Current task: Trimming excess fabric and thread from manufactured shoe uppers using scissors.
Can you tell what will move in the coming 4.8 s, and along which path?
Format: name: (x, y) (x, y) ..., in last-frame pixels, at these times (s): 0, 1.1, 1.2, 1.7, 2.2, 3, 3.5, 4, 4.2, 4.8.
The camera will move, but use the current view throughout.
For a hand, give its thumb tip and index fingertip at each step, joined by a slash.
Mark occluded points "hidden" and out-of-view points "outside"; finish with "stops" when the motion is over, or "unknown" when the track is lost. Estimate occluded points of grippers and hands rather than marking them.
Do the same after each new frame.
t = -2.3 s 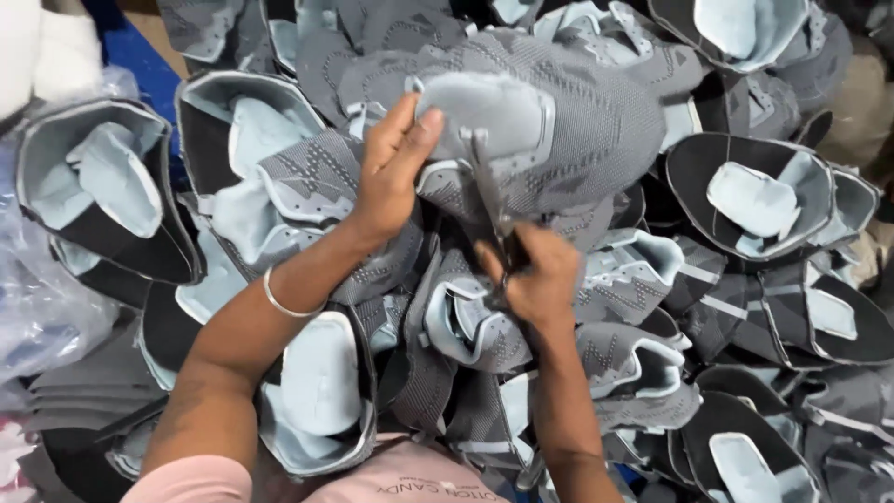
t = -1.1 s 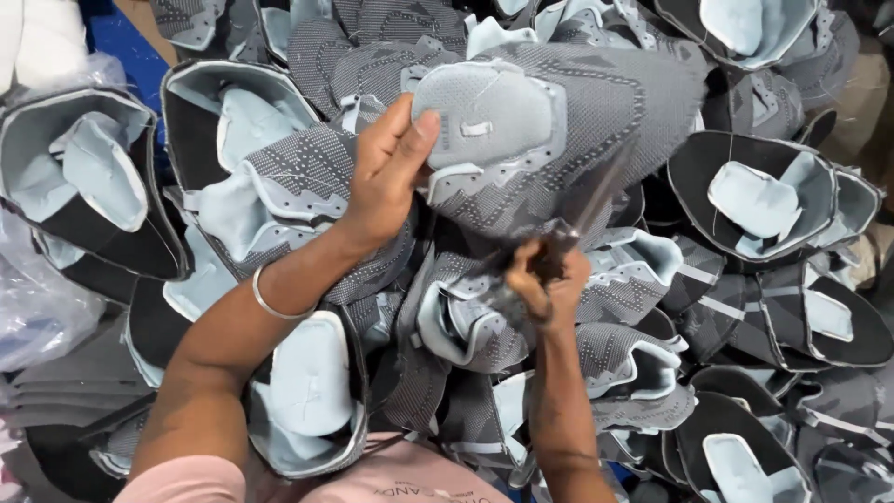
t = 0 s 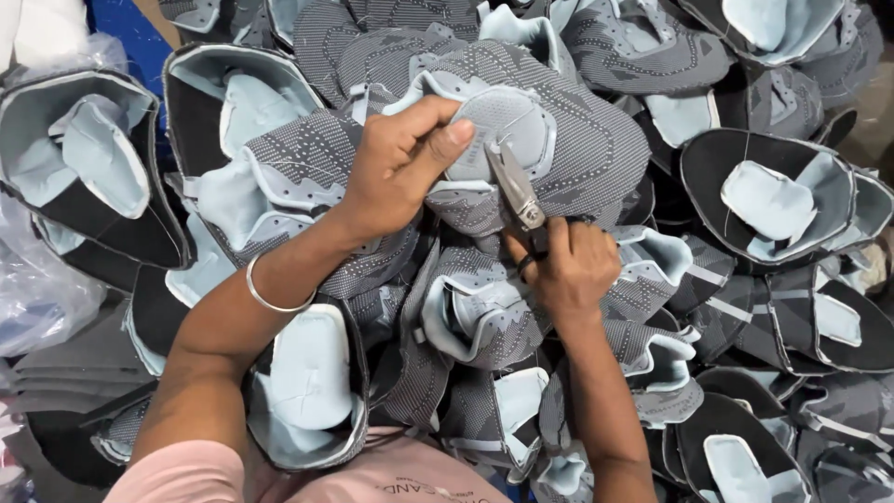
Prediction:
metal scissors: (527, 210) (515, 214) (517, 208) (537, 261) (653, 201) (639, 201) (640, 201) (619, 212) (602, 211) (608, 229)
grey knit shoe upper: (531, 142) (537, 139) (533, 142) (546, 153) (541, 175) (536, 192) (523, 146) (524, 170) (521, 184) (450, 222)
left hand: (467, 129)/(479, 121) (469, 126)/(473, 120) (468, 126)/(480, 115) (485, 154)/(484, 120) (515, 213)/(521, 197) (520, 264)/(518, 207) (485, 199)/(496, 143) (474, 181)/(495, 159) (459, 163)/(493, 175) (430, 216)/(451, 189)
right hand: (506, 234)/(551, 228) (477, 244)/(530, 234) (481, 236)/(535, 234) (526, 238)/(542, 238) (594, 216)/(601, 171) (587, 208)/(590, 174) (589, 230)/(586, 191) (564, 239)/(565, 196) (536, 240)/(542, 217) (539, 225)/(560, 215)

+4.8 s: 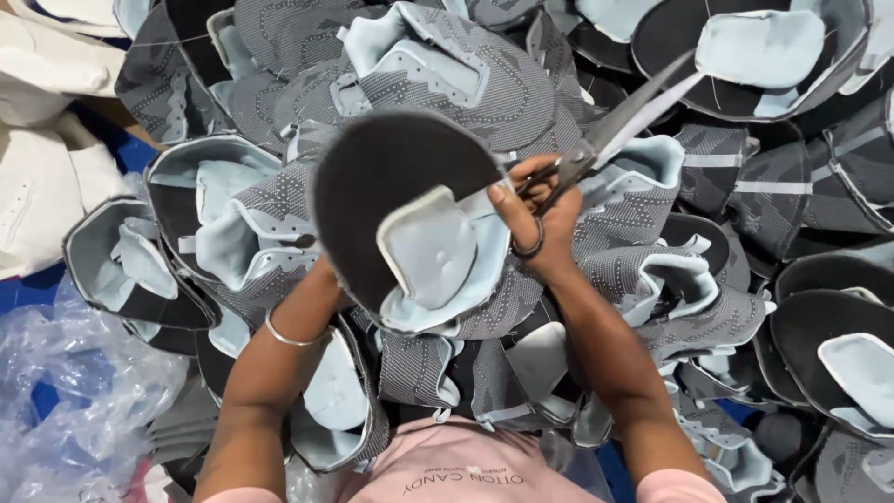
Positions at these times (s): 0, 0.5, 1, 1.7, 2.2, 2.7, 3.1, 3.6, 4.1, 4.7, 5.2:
metal scissors: (576, 163) (491, 199) (559, 141) (539, 159) (627, 164) (537, 160) (499, 203) (493, 170) (491, 178) (483, 179) (481, 188)
grey knit shoe upper: (416, 221) (344, 189) (305, 198) (382, 217) (497, 157) (424, 182) (423, 178) (393, 157) (398, 164) (408, 166) (412, 161)
left hand: (399, 222)/(417, 186) (361, 195)/(405, 177) (373, 195)/(403, 161) (431, 208)/(425, 138) (307, 159)/(306, 137) (462, 207)/(406, 126) (400, 155)/(392, 159) (354, 148)/(353, 133) (363, 147)/(366, 139) (368, 155)/(377, 150) (354, 150)/(368, 140)
right hand: (498, 191)/(520, 170) (479, 220)/(502, 205) (509, 187)/(518, 175) (486, 223)/(492, 176) (580, 173)/(608, 152) (495, 188)/(524, 155) (504, 208)/(506, 171) (508, 196)/(508, 145) (514, 200)/(505, 148) (502, 199)/(498, 149) (500, 204)/(508, 178)

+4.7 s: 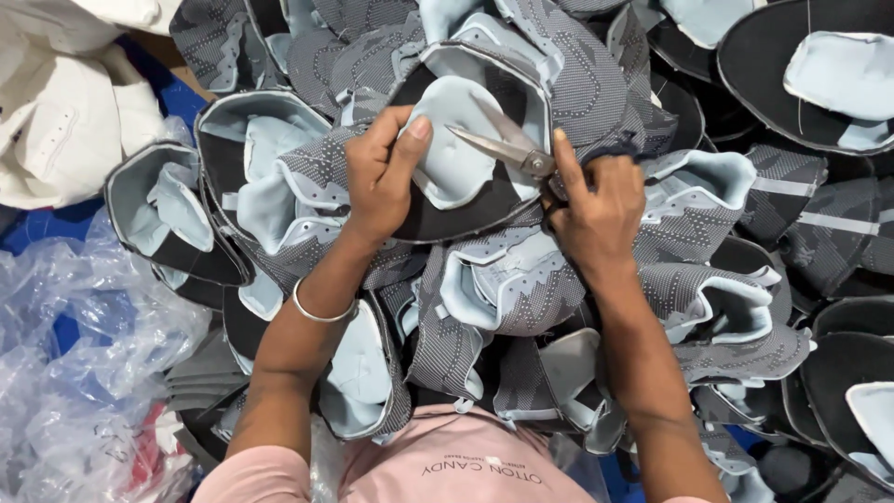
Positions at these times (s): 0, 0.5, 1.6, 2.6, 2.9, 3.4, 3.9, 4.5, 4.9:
metal scissors: (534, 163) (531, 172) (657, 135) (649, 133) (657, 129) (658, 130) (625, 129) (540, 173) (572, 172)
grey knit shoe upper: (461, 140) (466, 135) (496, 152) (493, 105) (526, 138) (531, 136) (502, 169) (434, 124) (427, 142)
left hand: (422, 124)/(430, 119) (409, 116)/(422, 107) (445, 148)/(453, 148) (427, 139)/(432, 105) (470, 156)/(481, 135) (465, 161)/(479, 132) (522, 204)/(489, 103) (450, 159)/(409, 105) (417, 151)/(385, 101)
right hand: (549, 186)/(557, 133) (547, 191)/(563, 165) (593, 180)/(608, 141) (601, 172)/(603, 147) (611, 166)/(617, 133) (607, 172)/(614, 130) (566, 192)/(575, 152) (517, 204)/(556, 156) (536, 198)/(557, 176)

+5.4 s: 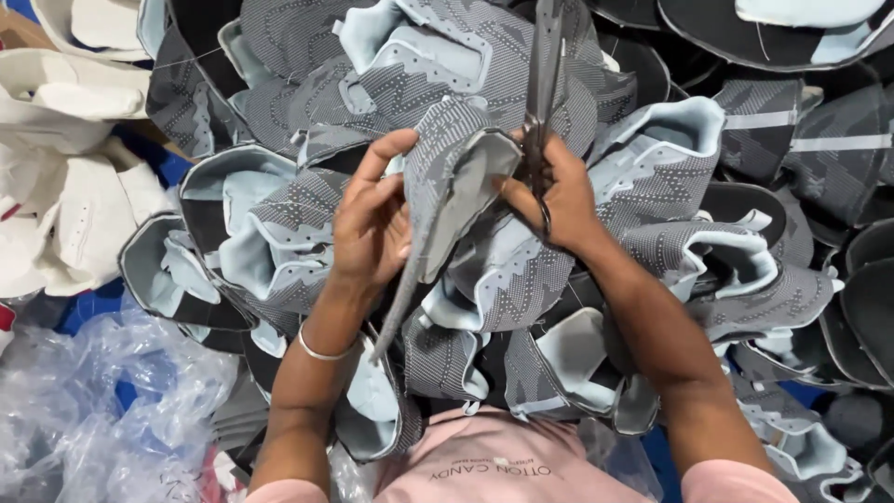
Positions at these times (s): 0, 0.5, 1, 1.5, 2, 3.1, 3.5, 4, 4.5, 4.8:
metal scissors: (535, 129) (564, 107) (555, 112) (519, 109) (553, 111) (428, 134) (454, 245) (411, 260) (446, 195) (565, 116)
grey knit shoe upper: (447, 196) (455, 171) (861, 390) hidden hidden hidden hidden hidden hidden hidden
grey knit shoe upper: (450, 56) (450, 56) (450, 56) (414, 56) (298, 183) (311, 180) (301, 166) (253, 171) (193, 243) (436, 183)
left hand: (385, 180)/(408, 137) (411, 224)/(374, 149) (706, 453)/(810, 387) (363, 106)/(324, 62) (314, 291)/(267, 262) (330, 275)/(300, 246) (290, 245)/(249, 218) (155, 225)/(167, 205) (281, 251)/(294, 242) (341, 146)/(352, 148)
right hand: (498, 183)/(510, 141) (519, 147)/(540, 121) (527, 124)/(526, 114) (495, 153)/(492, 132) (534, 180)/(535, 148) (448, 189)/(440, 185) (503, 264)/(443, 286) (443, 286)/(395, 304) (450, 250)/(439, 249) (528, 183)/(525, 182)

